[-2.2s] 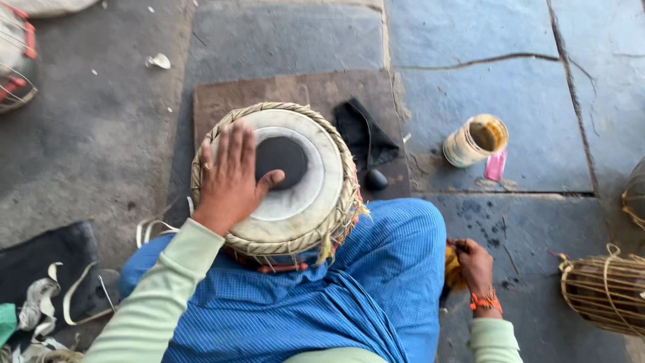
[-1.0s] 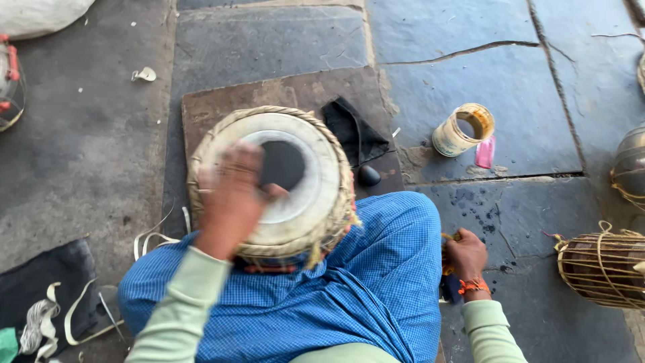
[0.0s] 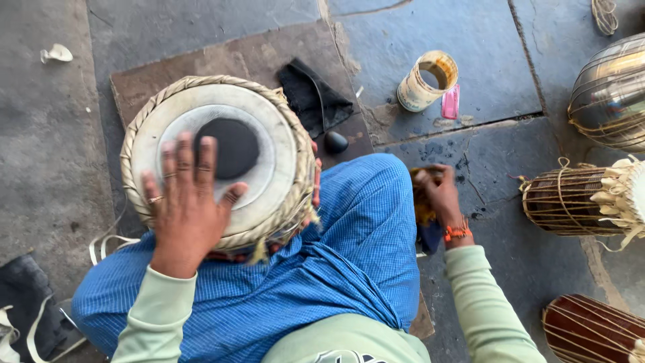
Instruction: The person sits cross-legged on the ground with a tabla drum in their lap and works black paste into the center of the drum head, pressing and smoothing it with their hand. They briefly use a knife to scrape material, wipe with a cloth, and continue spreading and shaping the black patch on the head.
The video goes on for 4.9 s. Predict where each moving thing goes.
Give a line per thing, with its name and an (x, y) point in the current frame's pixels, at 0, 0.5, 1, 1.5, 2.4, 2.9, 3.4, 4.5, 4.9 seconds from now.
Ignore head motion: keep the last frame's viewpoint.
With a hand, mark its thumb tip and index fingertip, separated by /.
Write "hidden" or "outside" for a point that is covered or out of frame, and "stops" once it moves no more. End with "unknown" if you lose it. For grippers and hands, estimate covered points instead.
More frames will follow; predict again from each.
tabla drum with black center patch: (218, 164) (215, 169) (215, 168) (216, 167) (205, 173) (218, 167) (206, 167) (220, 165) (216, 155)
smooth black polishing stone: (336, 142) (336, 142) (336, 142) (336, 142) (336, 142) (336, 142) hidden (360, 202) (348, 176)
yellow and navy wiping cloth: (426, 212) (423, 227) (420, 210) (427, 209) (427, 196) (402, 215) stops
left hand: (256, 193)/(218, 143) (296, 231)/(259, 168) (245, 186)/(188, 142) (286, 230)/(248, 168) (269, 189)/(215, 141) (271, 200)/(237, 151) (293, 217)/(234, 153) (280, 199)/(235, 148) (246, 159)/(178, 124)
right hand: (419, 175)/(431, 171) (405, 192)/(411, 197) (416, 192)/(424, 174) (439, 176)/(428, 164) (409, 191)/(409, 178) (406, 169)/(416, 156) (330, 147)/(338, 124) (353, 194)/(362, 190) (340, 158)/(337, 153)

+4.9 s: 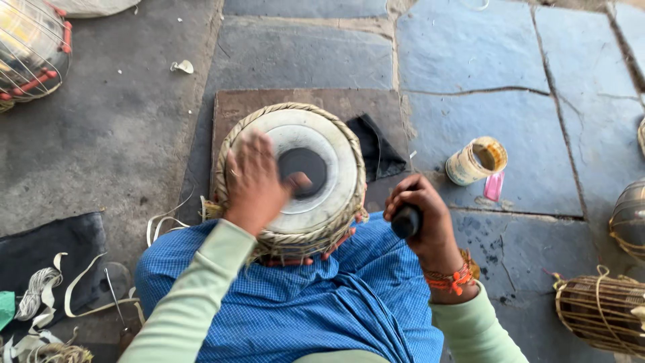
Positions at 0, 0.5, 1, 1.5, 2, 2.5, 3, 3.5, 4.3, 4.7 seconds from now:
tabla drum with black center patch: (291, 175) (291, 176) (292, 179) (297, 175) (317, 179) (321, 174) (317, 179) (320, 171) (315, 181) (313, 181)
smooth black polishing stone: (405, 222) (388, 217) (372, 213) hidden hidden hidden hidden hidden hidden hidden
left hand: (316, 186)/(273, 143) (362, 226)/(365, 176) (318, 148)/(310, 111) (241, 170)/(220, 144) (277, 185)/(252, 161) (271, 184)/(247, 156) (276, 186)/(245, 156) (270, 186)/(254, 152) (268, 195)/(250, 162) (264, 197)/(245, 163)
right hand: (398, 206)/(395, 201) (341, 230)/(365, 189) (350, 229)/(362, 182) (342, 178)/(340, 158) (351, 126)/(355, 114) (318, 189)/(313, 173) (335, 152)/(338, 140) (314, 183)/(316, 169) (332, 150)/(332, 145) (322, 157)/(324, 148)

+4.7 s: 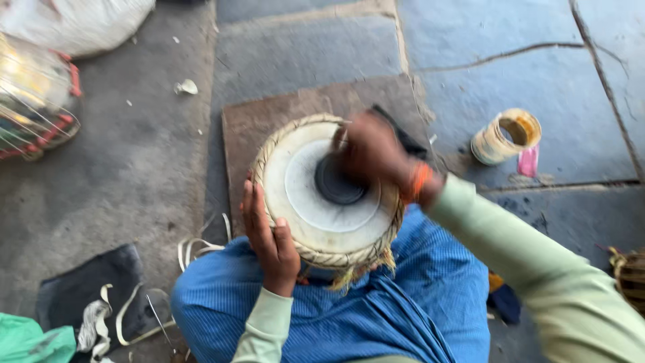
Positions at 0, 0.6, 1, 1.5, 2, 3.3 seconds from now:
right hand: (334, 164)/(335, 154) (330, 159)/(334, 151) (326, 161)/(326, 149) (313, 189)/(321, 182) (308, 187)/(314, 179) (300, 192)/(302, 182)

